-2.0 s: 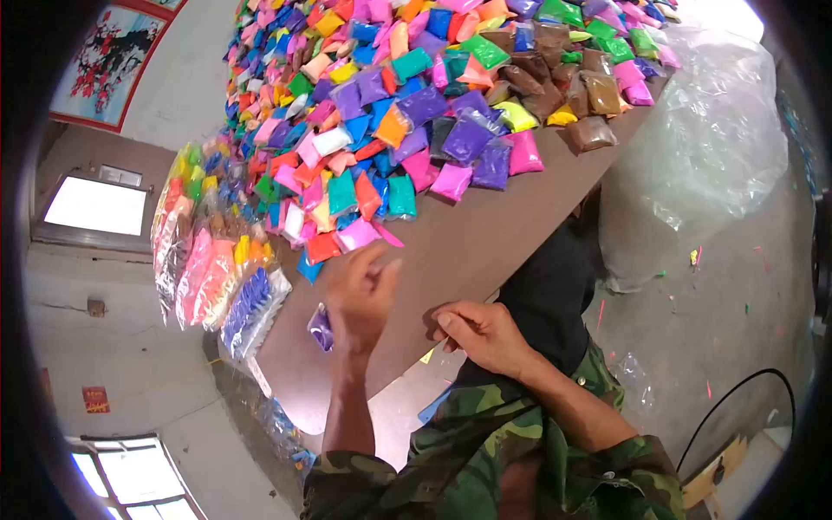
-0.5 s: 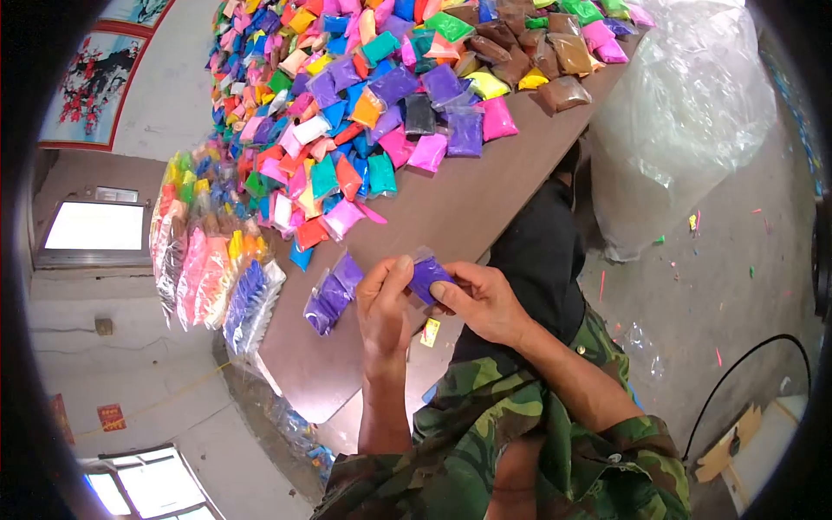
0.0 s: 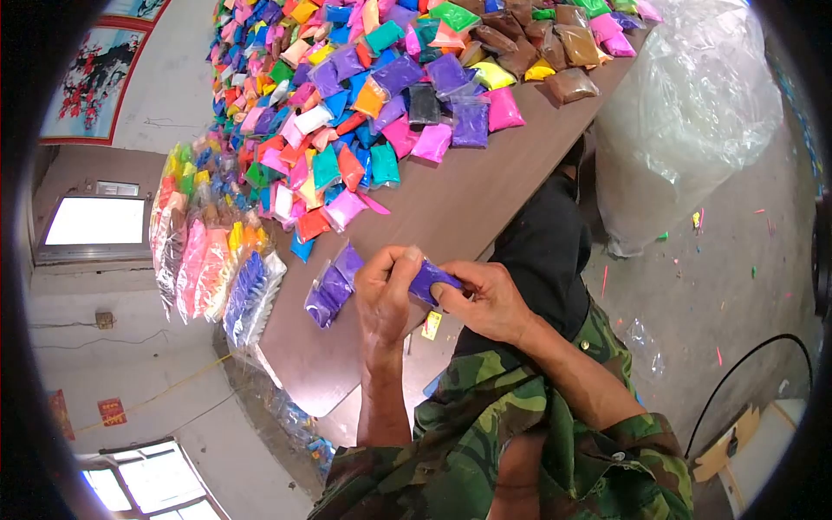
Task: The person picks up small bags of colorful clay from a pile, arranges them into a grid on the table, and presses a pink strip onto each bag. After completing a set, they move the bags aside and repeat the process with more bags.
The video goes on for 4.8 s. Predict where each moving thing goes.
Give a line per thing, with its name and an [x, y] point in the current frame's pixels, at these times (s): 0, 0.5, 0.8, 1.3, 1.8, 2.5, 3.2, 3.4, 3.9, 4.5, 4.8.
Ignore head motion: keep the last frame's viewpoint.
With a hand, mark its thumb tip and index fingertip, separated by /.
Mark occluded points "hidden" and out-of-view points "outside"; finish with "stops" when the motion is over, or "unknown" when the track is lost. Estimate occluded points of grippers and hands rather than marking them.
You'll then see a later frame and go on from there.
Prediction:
purple clay bag: [433, 282] [436, 272] [455, 229] [468, 214] [465, 208] [465, 217] [466, 221] [467, 221] [463, 222] [460, 224] [454, 222]
pink plastic strip: [374, 204] [374, 204] [374, 204] [388, 207] [425, 263] [422, 236] [444, 207] [451, 209] [447, 228] [435, 230] [417, 222]
left hand: [411, 252]/[420, 261] [376, 251]/[395, 259] [395, 254]/[394, 249] [402, 252]/[400, 224] [428, 297]/[423, 266] [416, 256]/[411, 250] [439, 214]/[436, 212] [444, 218]/[441, 216] [436, 237]/[436, 236] [427, 237]/[422, 237] [411, 233]/[407, 230]
right hand: [435, 290]/[433, 285] [442, 283]/[436, 268] [463, 245]/[466, 215] [475, 228]/[479, 202] [473, 231]/[475, 198] [463, 239]/[461, 222] [463, 248]/[461, 229] [462, 246]/[458, 228] [462, 248]/[462, 230] [463, 249]/[464, 230] [462, 241]/[468, 224]

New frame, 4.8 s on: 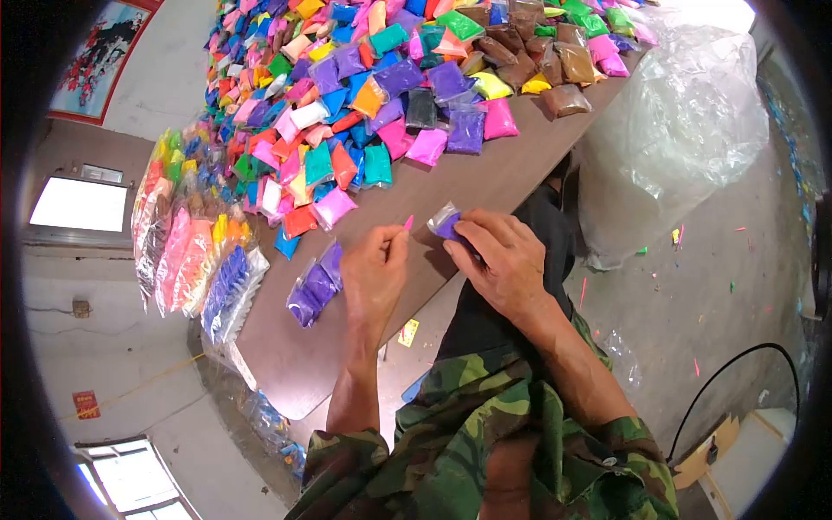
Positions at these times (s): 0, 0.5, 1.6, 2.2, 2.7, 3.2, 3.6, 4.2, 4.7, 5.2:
purple clay bag: [447, 224] [452, 235] [455, 239] [457, 240] [334, 265] [311, 283] stops
pink plastic strip: [408, 224] [441, 233] [445, 245] [407, 254] [329, 328] [323, 326] [325, 326] [330, 326] [329, 325] [397, 249]
purple clay bag: [465, 130] [465, 130] [465, 130] [465, 130] [465, 130] [465, 130] [465, 130] [464, 129] [443, 185] [426, 221]
left hand: [402, 234]/[398, 231] [433, 240]/[429, 236] [432, 252]/[428, 244] [402, 264]/[399, 259] [337, 336]/[331, 334] [336, 335]/[327, 333] [338, 335]/[329, 333] [336, 334]/[331, 331] [334, 334]/[330, 332] [404, 261]/[398, 252]
right hand: [455, 243]/[461, 227] [459, 217]/[463, 212] [465, 224]/[473, 222] [470, 224]/[478, 220] [339, 255]/[343, 258] [308, 278]/[316, 270] [313, 287]/[319, 279] [458, 155]/[470, 133] [453, 215]/[447, 191] [436, 258]/[433, 238]

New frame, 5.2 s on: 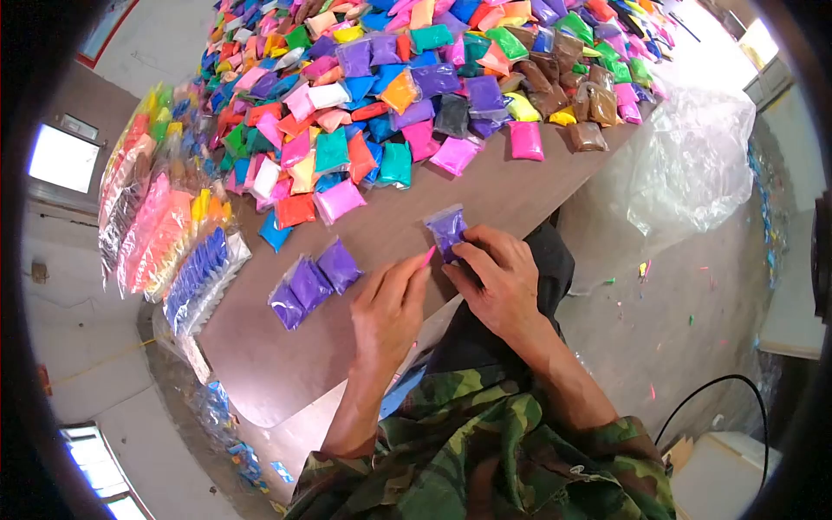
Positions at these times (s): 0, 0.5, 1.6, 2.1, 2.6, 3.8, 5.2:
pink plastic strip: [428, 256] [431, 218] [459, 203] hidden hidden [446, 237] [439, 221]
purple clay bag: [447, 230] [454, 223] [457, 218] [458, 219] [451, 227] [459, 240] [459, 243]
left hand: [424, 270]/[422, 259] [418, 224]/[417, 217] [450, 206]/[448, 201] [451, 209]/[447, 201] [442, 206]/[438, 199] [438, 244]/[434, 239] [434, 227]/[426, 224]
right hand: [453, 270]/[459, 249] [453, 260]/[460, 242] [457, 244]/[467, 230] [457, 246]/[466, 228] [449, 258]/[465, 232] [474, 253]/[481, 237] [477, 258]/[476, 243]

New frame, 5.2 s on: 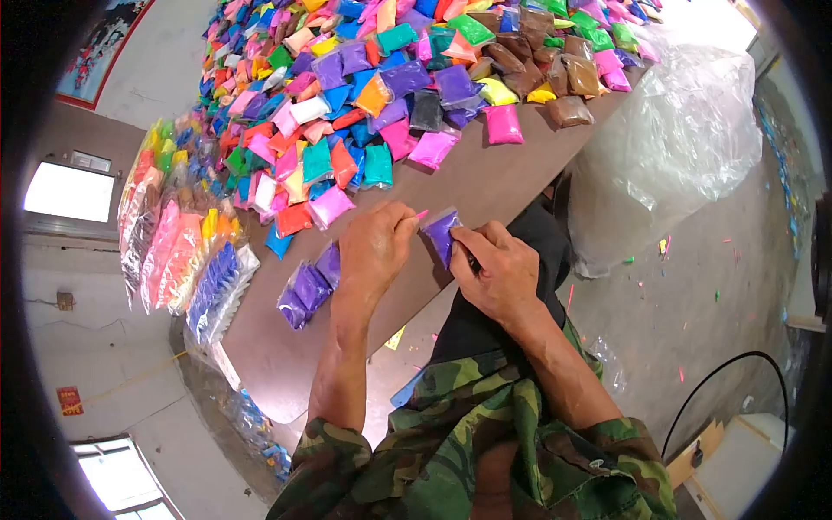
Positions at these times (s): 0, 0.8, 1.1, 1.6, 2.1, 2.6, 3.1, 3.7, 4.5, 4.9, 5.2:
pink plastic strip: [420, 216] [366, 325] [362, 323] [362, 324] [363, 321] [362, 319] [363, 318] [362, 318] [408, 260] [412, 247] [416, 238]
purple clay bag: [443, 235] [338, 254] [323, 265] stops
purple clay bag: [454, 84] [454, 84] [454, 84] [454, 84] [454, 84] [451, 83] [472, 163] [416, 246] [422, 264] stops
left hand: [416, 222]/[408, 220] [364, 334]/[360, 329] [361, 330]/[356, 326] [362, 329]/[355, 325] [361, 329]/[356, 326] [361, 326]/[356, 323] [361, 326]/[357, 324] [361, 326]/[356, 322] [404, 266]/[400, 264] [405, 254]/[398, 254] [407, 240]/[401, 239]
right hand: [458, 248]/[456, 234] [344, 268]/[342, 255] [326, 276]/[324, 263] [324, 273]/[327, 263] [386, 205]/[384, 186] [464, 110]/[463, 86] [484, 163]/[489, 147] [417, 273]/[412, 256] [425, 291]/[421, 264] stops

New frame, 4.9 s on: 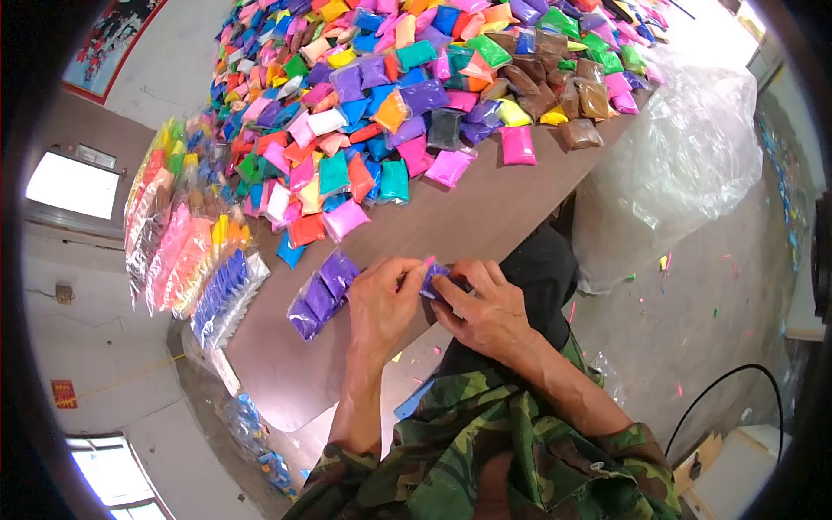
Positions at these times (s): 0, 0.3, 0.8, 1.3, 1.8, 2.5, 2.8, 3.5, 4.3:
pink plastic strip: [428, 263] [431, 254] [411, 268] [416, 280] [415, 274] [411, 291] [402, 295] [357, 337] [286, 351]
purple clay bag: [435, 278] [435, 279] [433, 279] [436, 281] [438, 277] [439, 277] [439, 275] [414, 276] [333, 349]
left hand: [420, 269]/[414, 269] [422, 255]/[415, 254] [405, 276]/[401, 277] [409, 290]/[405, 287] [408, 284]/[405, 279] [408, 301]/[403, 297] [400, 305]/[395, 302] [357, 345]/[351, 344] [285, 357]/[287, 361]
right hand: [440, 304]/[438, 280] [440, 303]/[435, 280] [437, 305]/[440, 280] [439, 309]/[444, 281] [443, 303]/[444, 281] [447, 294]/[445, 276] [447, 295]/[447, 278] [416, 300]/[416, 282] [333, 369]/[329, 352]

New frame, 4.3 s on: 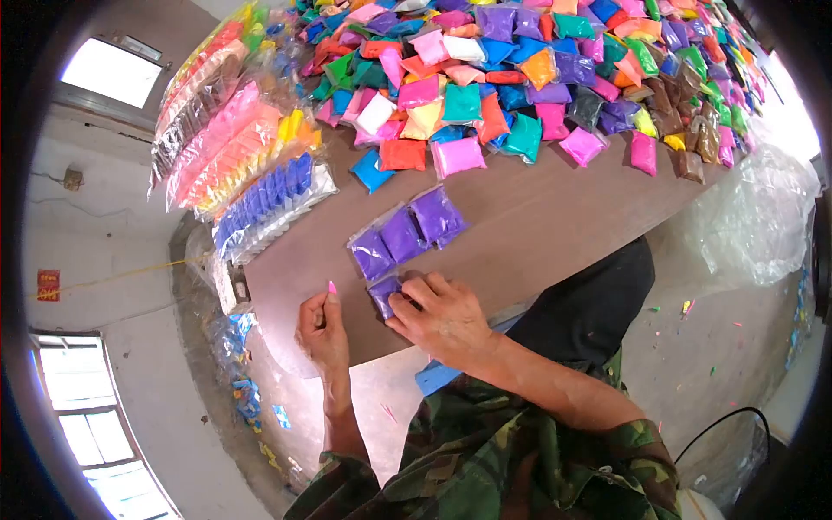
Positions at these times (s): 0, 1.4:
purple clay bag: [618, 114] [646, 138]
right hand: [395, 323]/[399, 302] [672, 141]/[676, 134]

